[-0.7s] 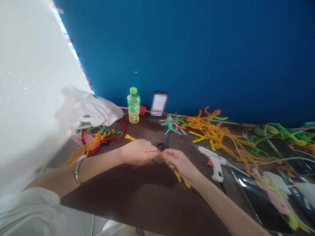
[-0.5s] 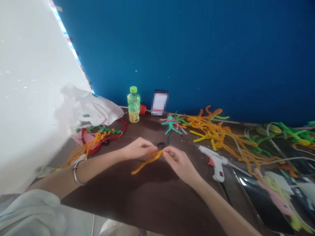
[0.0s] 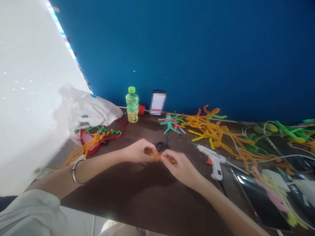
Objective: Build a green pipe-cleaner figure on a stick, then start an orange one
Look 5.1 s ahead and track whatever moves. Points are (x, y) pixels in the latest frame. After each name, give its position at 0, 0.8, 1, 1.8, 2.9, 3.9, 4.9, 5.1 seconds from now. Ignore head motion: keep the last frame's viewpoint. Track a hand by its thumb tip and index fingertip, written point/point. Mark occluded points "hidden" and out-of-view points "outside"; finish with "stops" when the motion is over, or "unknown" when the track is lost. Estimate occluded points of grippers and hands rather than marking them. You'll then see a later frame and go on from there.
orange pipe cleaner: (158, 157) (160, 145) (164, 146) (163, 147) (162, 144) (162, 138) (157, 141) (157, 141)
left hand: (158, 160)/(157, 159) (158, 147)/(159, 149) (162, 148)/(165, 149) (163, 150)/(165, 146) (161, 145)/(165, 144) (158, 138)/(160, 139) stops
right hand: (162, 156)/(162, 162) (169, 148)/(167, 144) (170, 150)/(163, 142) (170, 149)/(164, 146) (166, 144)/(165, 143) (163, 142)/(159, 140) (160, 140)/(157, 146) (161, 140)/(158, 147)

